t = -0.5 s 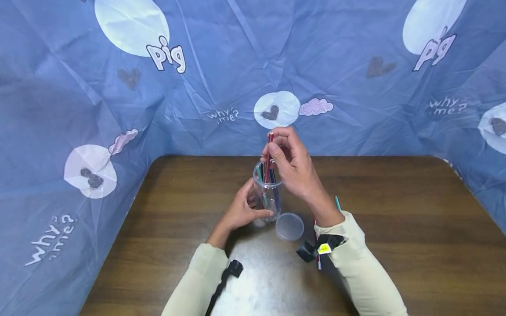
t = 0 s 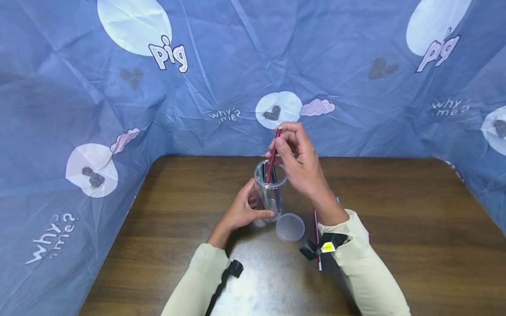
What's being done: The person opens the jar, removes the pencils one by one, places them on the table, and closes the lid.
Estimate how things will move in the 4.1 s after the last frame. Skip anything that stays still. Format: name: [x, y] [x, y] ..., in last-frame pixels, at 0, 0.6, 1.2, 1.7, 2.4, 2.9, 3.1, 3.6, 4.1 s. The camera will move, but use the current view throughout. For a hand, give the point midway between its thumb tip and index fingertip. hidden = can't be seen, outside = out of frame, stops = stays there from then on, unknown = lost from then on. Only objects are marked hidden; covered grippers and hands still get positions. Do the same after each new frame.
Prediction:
red pencil: [271, 162] [279, 154] [302, 145] [318, 142] [350, 161] [367, 175] [372, 179] [385, 184] [382, 200]
right hand: [273, 137] [282, 129] [310, 120] [327, 116] [359, 136] [378, 150] [383, 154] [392, 160] [379, 170]

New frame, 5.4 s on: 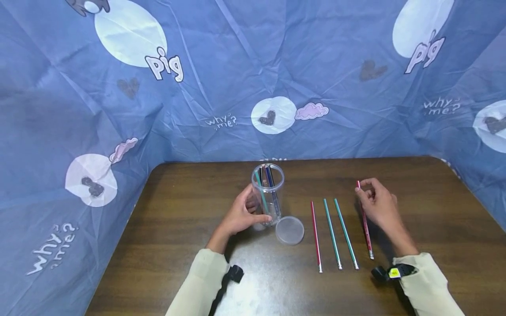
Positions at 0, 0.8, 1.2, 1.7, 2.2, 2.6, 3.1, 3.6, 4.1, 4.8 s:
red pencil: [365, 220] [363, 229] [361, 231] stops
right hand: [351, 185] [347, 196] [345, 199] [343, 201] [344, 201] [348, 193] [339, 177] [326, 168] [298, 168] [276, 166]

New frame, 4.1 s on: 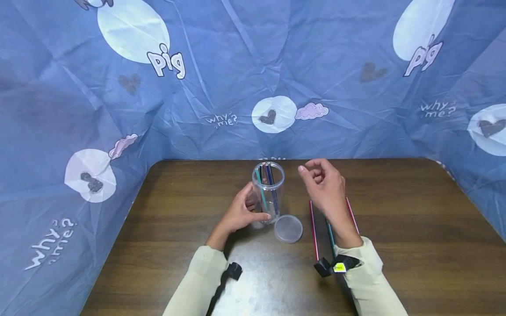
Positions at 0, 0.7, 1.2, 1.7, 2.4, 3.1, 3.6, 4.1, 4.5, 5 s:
black pencil: hidden hidden hidden hidden hidden hidden [269, 188] [267, 185] [268, 181] [277, 173]
right hand: [298, 167] [277, 164] [271, 165] [267, 164] [265, 164] [266, 163] [268, 164] [268, 161] [270, 155] [278, 145]

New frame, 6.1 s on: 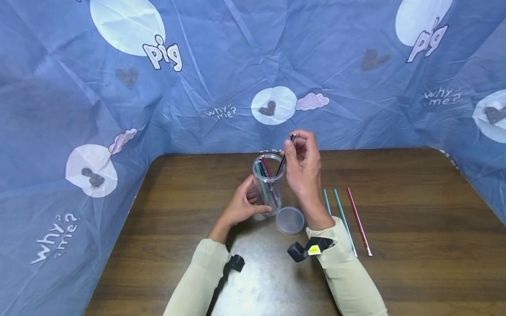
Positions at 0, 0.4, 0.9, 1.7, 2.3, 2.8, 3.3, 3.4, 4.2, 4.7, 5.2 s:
black pencil: [281, 166] [282, 160] [293, 142] [304, 135] [314, 151] [322, 165] [329, 174] [335, 173] [370, 174] [394, 173] [391, 181]
right hand: [284, 139] [284, 134] [297, 119] [308, 111] [317, 128] [325, 142] [333, 149] [336, 148] [371, 145] [395, 142] [388, 150]

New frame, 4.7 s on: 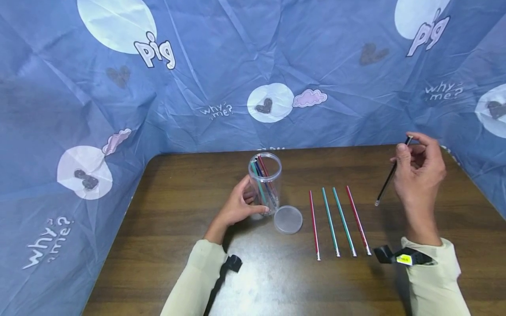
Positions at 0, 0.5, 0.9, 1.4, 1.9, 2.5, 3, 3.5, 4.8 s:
black pencil: [393, 171] [389, 180] [386, 186] [375, 193] [374, 199] [373, 212] [371, 218] stops
right hand: [394, 139] [387, 148] [380, 153] [368, 164] [363, 169] [358, 184] [356, 189] [355, 191] [353, 167]

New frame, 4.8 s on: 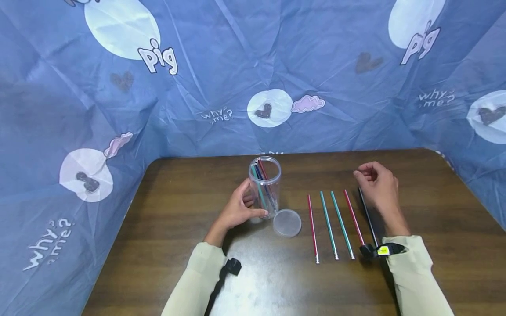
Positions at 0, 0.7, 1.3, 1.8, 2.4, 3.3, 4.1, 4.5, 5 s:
right hand: [350, 170] [348, 157] [330, 150] [311, 148] [278, 151] [260, 156] stops

